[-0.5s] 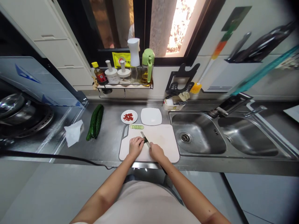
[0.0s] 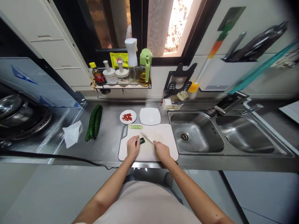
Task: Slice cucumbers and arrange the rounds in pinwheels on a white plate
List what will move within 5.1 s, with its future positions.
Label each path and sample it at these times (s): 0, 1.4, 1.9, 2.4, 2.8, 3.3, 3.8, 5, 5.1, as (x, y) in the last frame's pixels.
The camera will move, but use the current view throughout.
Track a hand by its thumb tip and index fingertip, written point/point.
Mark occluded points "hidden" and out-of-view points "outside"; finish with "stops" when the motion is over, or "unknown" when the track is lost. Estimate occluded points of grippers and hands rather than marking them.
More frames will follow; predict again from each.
kitchen knife: (149, 139) (157, 142) (156, 139) (156, 139) (155, 138) (156, 137) (154, 138) (146, 139) (146, 139)
round cucumber slice: hidden (139, 134) (142, 127) stops
left hand: (139, 140)/(139, 136) (137, 133)/(138, 132) (140, 127)/(142, 126) (141, 127)/(142, 126) (143, 128)/(143, 128) (139, 132)/(140, 131) (141, 141)/(142, 139) stops
right hand: (157, 146)/(154, 145) (165, 148)/(162, 143) (162, 146)/(160, 144) (161, 146)/(158, 145) (160, 146)/(157, 145) (160, 145)/(158, 147) (157, 145)/(156, 148) (152, 147)/(151, 146) (151, 147)/(151, 146)

